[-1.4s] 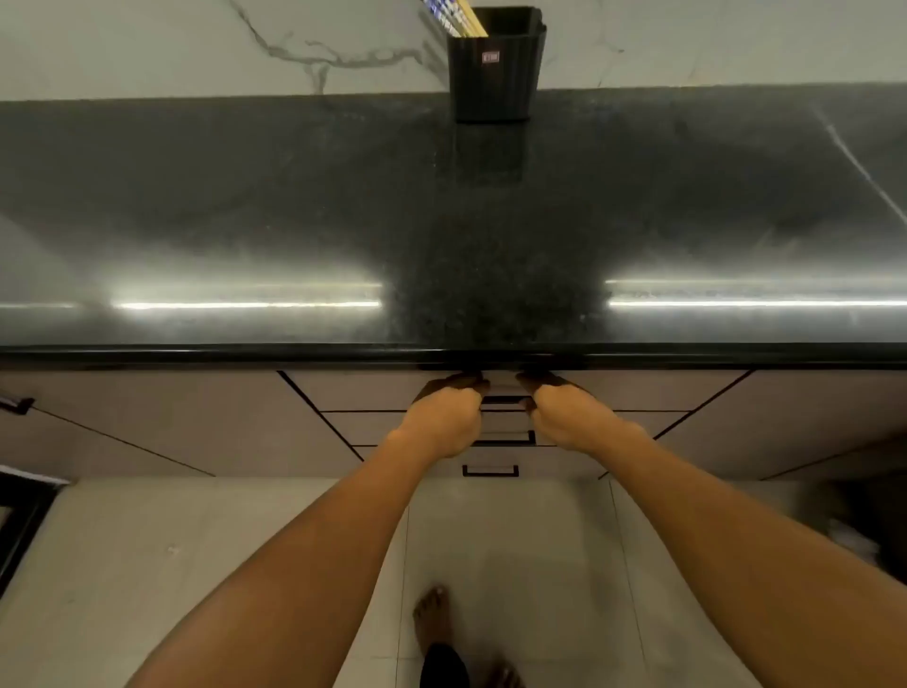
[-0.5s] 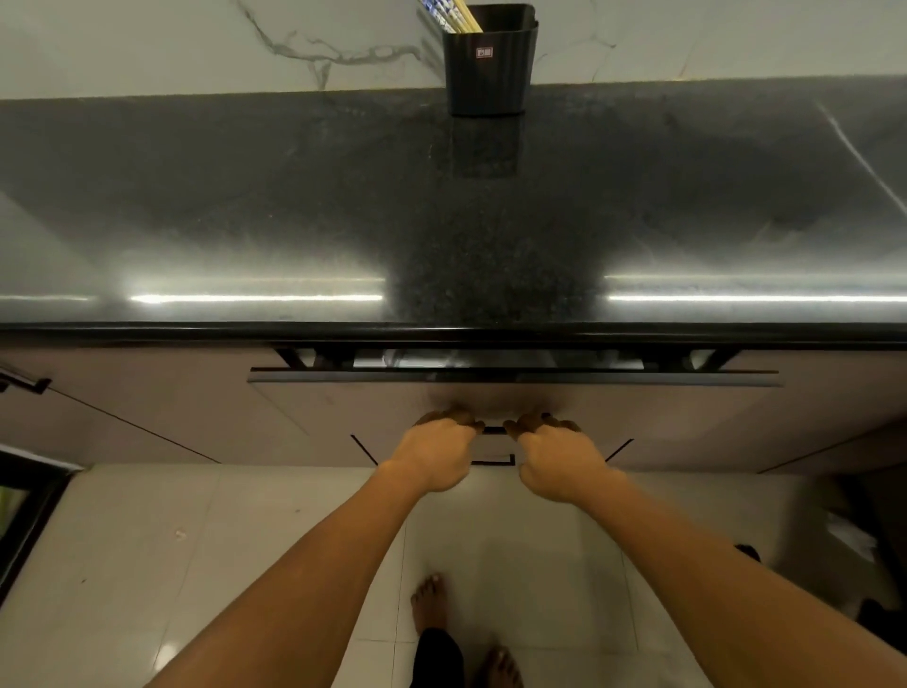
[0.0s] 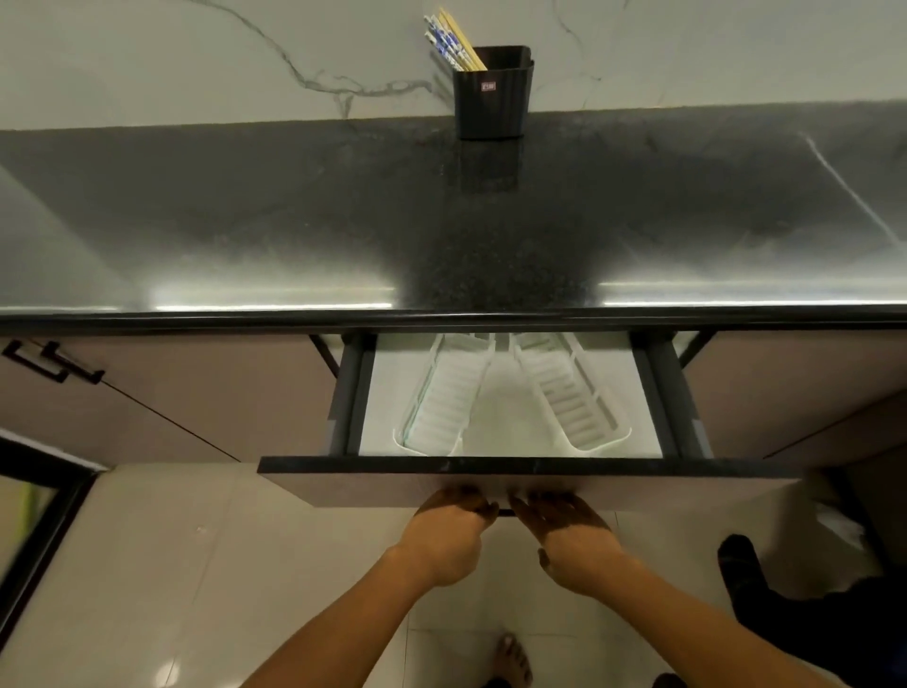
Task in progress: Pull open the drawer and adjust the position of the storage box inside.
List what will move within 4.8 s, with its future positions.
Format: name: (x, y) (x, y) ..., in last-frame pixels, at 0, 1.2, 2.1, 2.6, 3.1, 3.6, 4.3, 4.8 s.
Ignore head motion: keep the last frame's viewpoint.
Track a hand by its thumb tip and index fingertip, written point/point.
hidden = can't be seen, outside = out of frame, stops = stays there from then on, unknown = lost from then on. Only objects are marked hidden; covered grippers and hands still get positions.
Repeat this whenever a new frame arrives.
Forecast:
kitchen drawer with black handle: (507, 426) (510, 461) stops
clear ribbed storage box lid with green seal: (445, 394) (445, 394) (447, 449) (462, 450) (465, 456) stops
clear ribbed storage box tray: (570, 392) (570, 392) (569, 441) (547, 447) (537, 452) (534, 456) stops
left hand: (477, 525)/(497, 501) (496, 515)/(506, 508) (405, 445)/(407, 445) (426, 458)/(430, 434) (439, 473)/(435, 443) (443, 475)/(437, 448) stops
right hand: (537, 543)/(512, 485) (542, 546)/(549, 562) (617, 454)/(616, 443) (594, 475)/(587, 475) (576, 490)/(569, 486) (581, 492)/(569, 489) (577, 490)/(567, 483) (576, 496)/(567, 491)

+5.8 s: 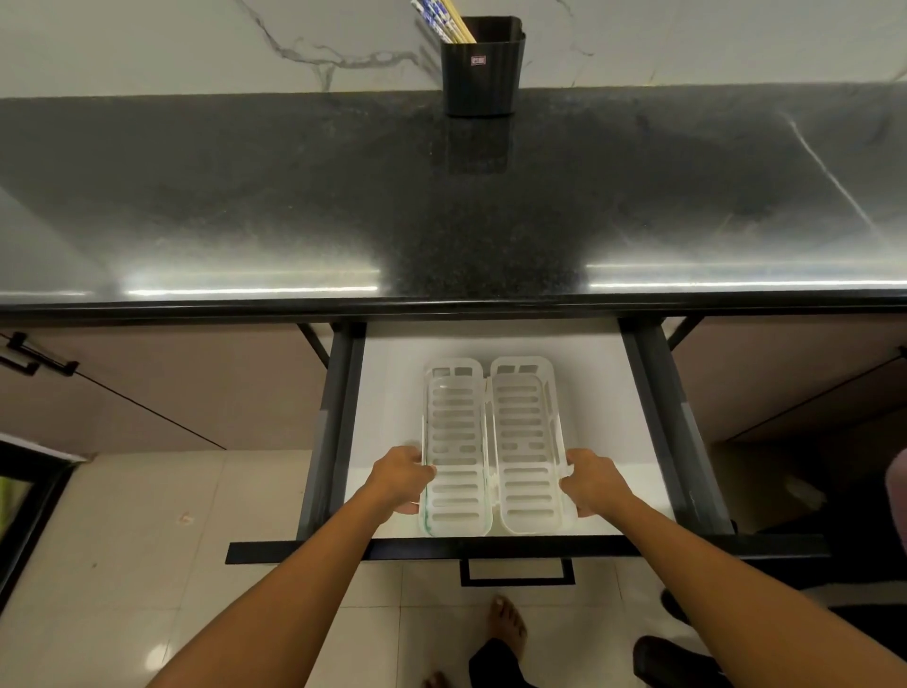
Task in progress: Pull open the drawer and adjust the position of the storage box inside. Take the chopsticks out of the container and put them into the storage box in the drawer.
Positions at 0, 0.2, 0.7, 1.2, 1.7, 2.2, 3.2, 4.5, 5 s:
clear ribbed storage box lid with green seal: (456, 447) (456, 448) (454, 407) stops
clear ribbed storage box tray: (527, 445) (528, 446) (522, 404) stops
black chopstick container: (482, 68) (482, 68) (482, 68) (482, 68) (482, 68) (482, 68) (496, 158) (508, 184) (508, 184)
left hand: (431, 468)/(434, 465) (431, 471)/(436, 467) (423, 376)/(406, 361) (422, 140)/(408, 155) (445, 30)/(445, 42) (442, 28)/(438, 40) (442, 160)/(471, 129) (426, 156)/(438, 172) (426, 143)/(439, 165)
right hand: (554, 481)/(555, 474) (559, 481)/(559, 471) (533, 399)/(556, 382) (509, 184)/(540, 168) (519, 52)/(547, 41) (515, 64)/(533, 44) (528, 203)/(539, 130) (462, 167)/(465, 146) (460, 166)/(460, 167)

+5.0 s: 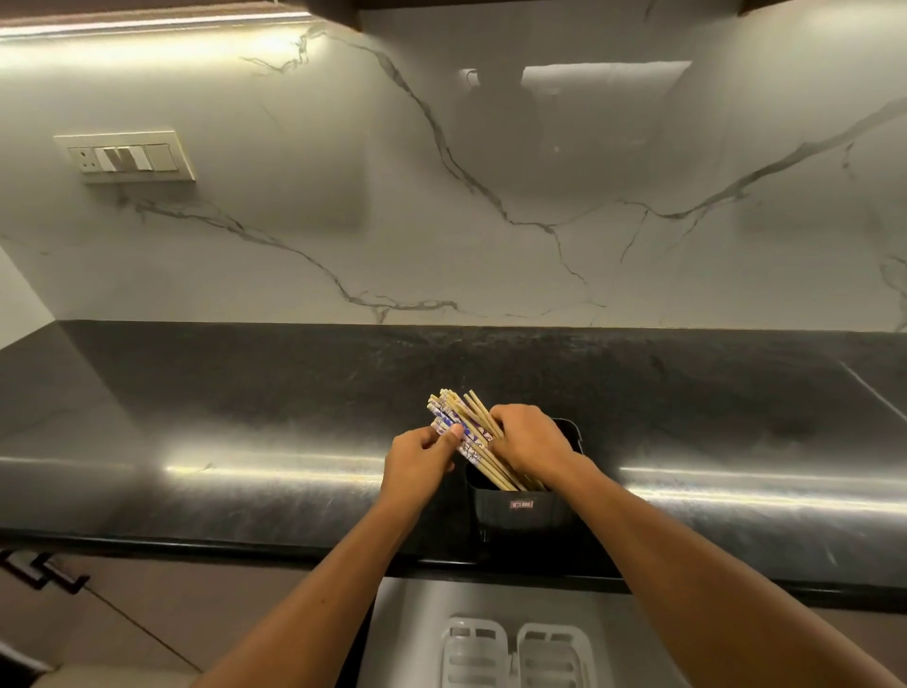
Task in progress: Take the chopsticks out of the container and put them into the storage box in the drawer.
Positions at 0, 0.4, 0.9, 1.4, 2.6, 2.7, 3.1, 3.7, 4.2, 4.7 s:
bunch of wooden chopsticks with blue-white ends: (496, 437) (523, 424) (536, 370) (490, 476) (465, 387) (481, 389) (484, 396) (737, 441) (771, 453) (740, 473)
left hand: (457, 425)/(468, 442) (397, 405)/(402, 390) (530, 405)/(546, 405) (514, 459)/(537, 469) (485, 390)/(495, 390) (493, 393)/(505, 393) (501, 404)/(514, 405) (657, 459)/(663, 463) (668, 491)/(686, 512) (653, 502)/(670, 519)
right hand: (488, 434)/(488, 433) (510, 400)/(510, 391) (527, 308)/(525, 310) (503, 349)/(507, 323) (519, 411)/(509, 409) (504, 419)/(496, 418) (503, 413)/(512, 427) (635, 377)/(628, 391) (666, 444)/(667, 449) (651, 470)/(650, 469)

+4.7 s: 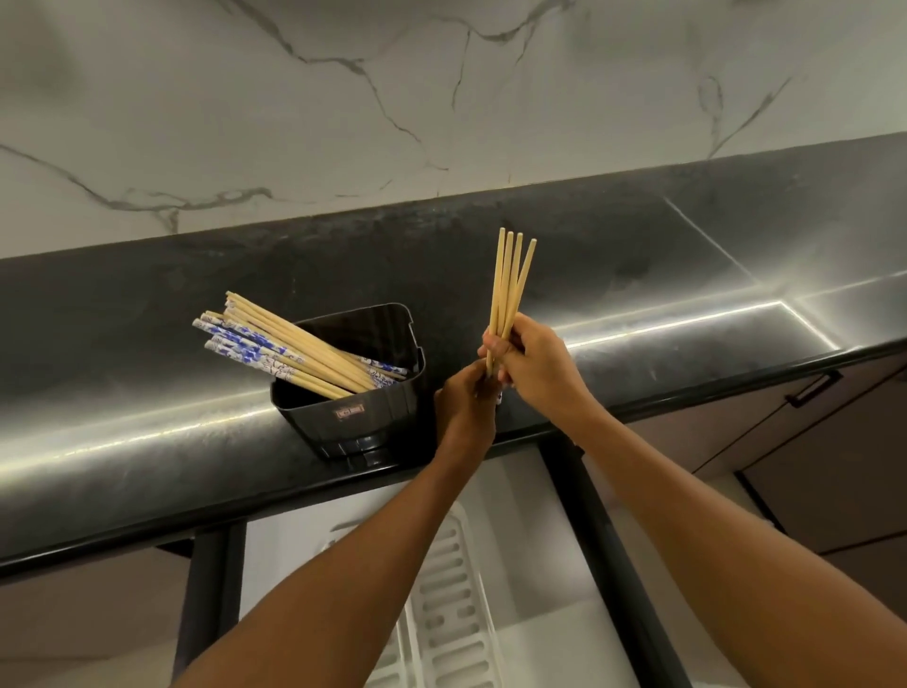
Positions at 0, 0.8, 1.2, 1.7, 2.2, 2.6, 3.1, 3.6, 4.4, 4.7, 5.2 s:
bunch of wooden chopsticks with blue-white ends: (503, 319) (419, 568) (430, 649) (432, 659) (402, 633) stops
bunch of wooden chopsticks with blue-white ends: hidden hidden hidden hidden hidden hidden (272, 351) (292, 351) (296, 228) (304, 301) (291, 316)
left hand: (497, 369)/(512, 381) (454, 568)/(463, 550) (441, 648)/(453, 621) (439, 651)/(451, 643) (356, 537)/(372, 534) (216, 352)/(239, 359) (251, 336)/(259, 335) (251, 309)/(267, 307) (305, 304)/(333, 304) (323, 341)/(354, 344) (300, 359)/(336, 364)
right hand: (487, 337)/(488, 336) (423, 519)/(424, 527) (433, 605)/(439, 623) (442, 630)/(453, 639) (413, 518)/(421, 538) (277, 353)/(273, 350) (258, 365)/(271, 346) (270, 352)/(278, 349) (260, 139)/(256, 152) (266, 214)/(264, 227) (321, 254)/(259, 222)

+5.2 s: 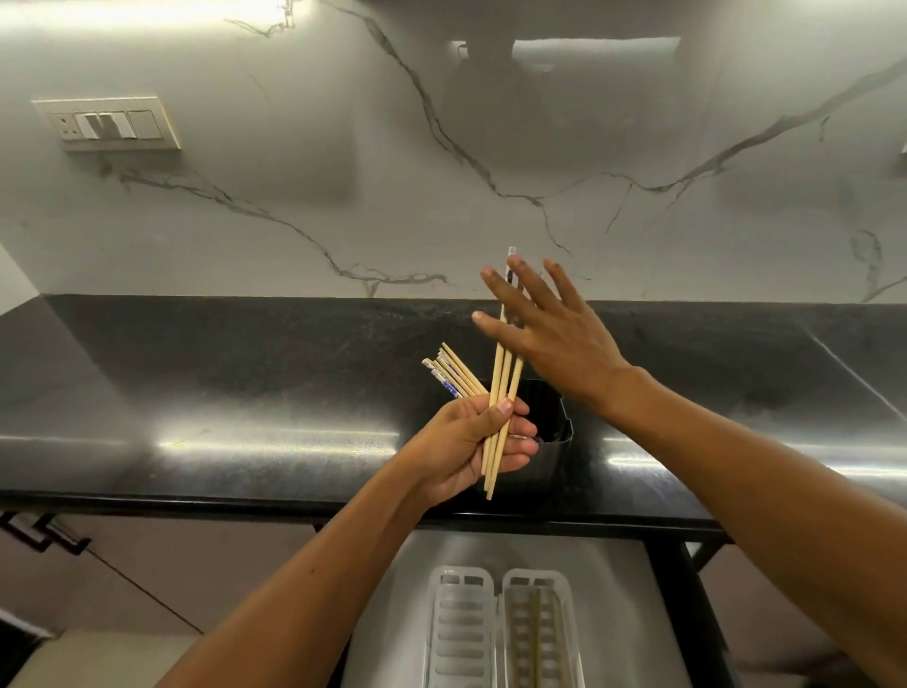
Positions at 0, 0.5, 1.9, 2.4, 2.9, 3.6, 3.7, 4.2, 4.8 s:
bunch of wooden chopsticks with blue-white ends: (503, 373) (557, 343) (627, 397) (632, 421) (625, 535) outside outside outside hidden
left hand: (513, 402)/(532, 412) (548, 358)/(540, 326) (641, 398)/(631, 400) (639, 417)/(633, 422) (645, 547)/(639, 543) (537, 663)/(538, 674) (536, 672)/(539, 678) (534, 665)/(543, 674) (430, 395)/(447, 400)
right hand: (525, 336)/(491, 309) (539, 384)/(540, 398) (604, 428)/(594, 440) unknown

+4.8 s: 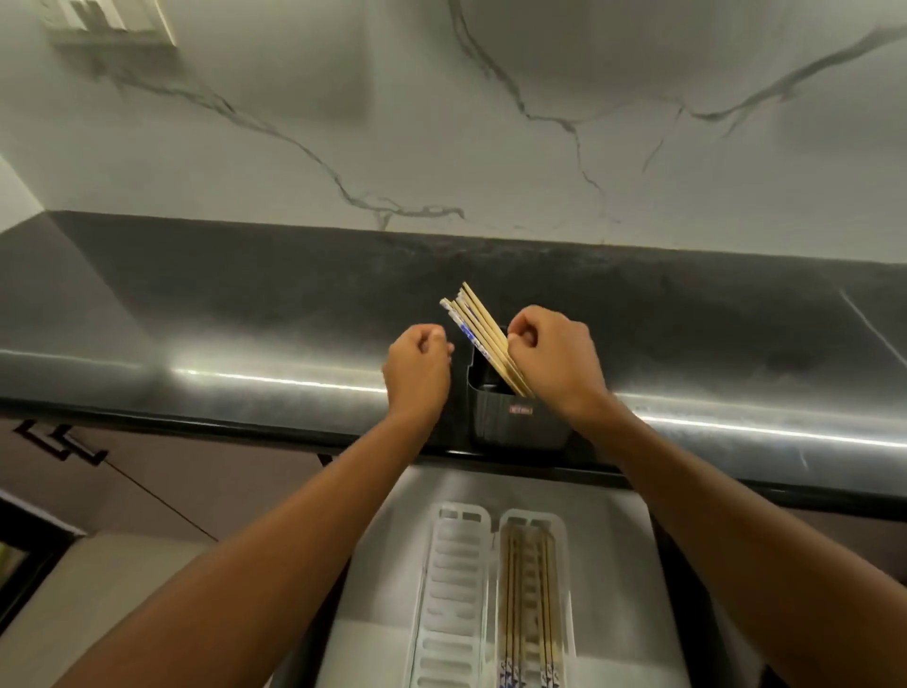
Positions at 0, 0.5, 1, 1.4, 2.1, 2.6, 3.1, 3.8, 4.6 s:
bunch of wooden chopsticks with blue-white ends: hidden (487, 335) (495, 343) (499, 339) (502, 334) (504, 336) (503, 338) (502, 334) (551, 269)
left hand: (437, 330)/(454, 337) (457, 316)/(465, 316) (463, 299)/(470, 295) (474, 290)/(484, 287) (484, 289)/(490, 270) (493, 283)/(499, 259) (494, 286)/(503, 257) (495, 270)/(497, 255) (546, 313)/(564, 317)
right hand: (514, 332)/(508, 336) (488, 345)/(487, 330) (483, 342)/(486, 332) (485, 330)/(486, 325) (493, 322)/(488, 319) (496, 324)/(494, 324) (497, 328)/(494, 332) (488, 319)/(488, 325) (553, 199)/(548, 209)

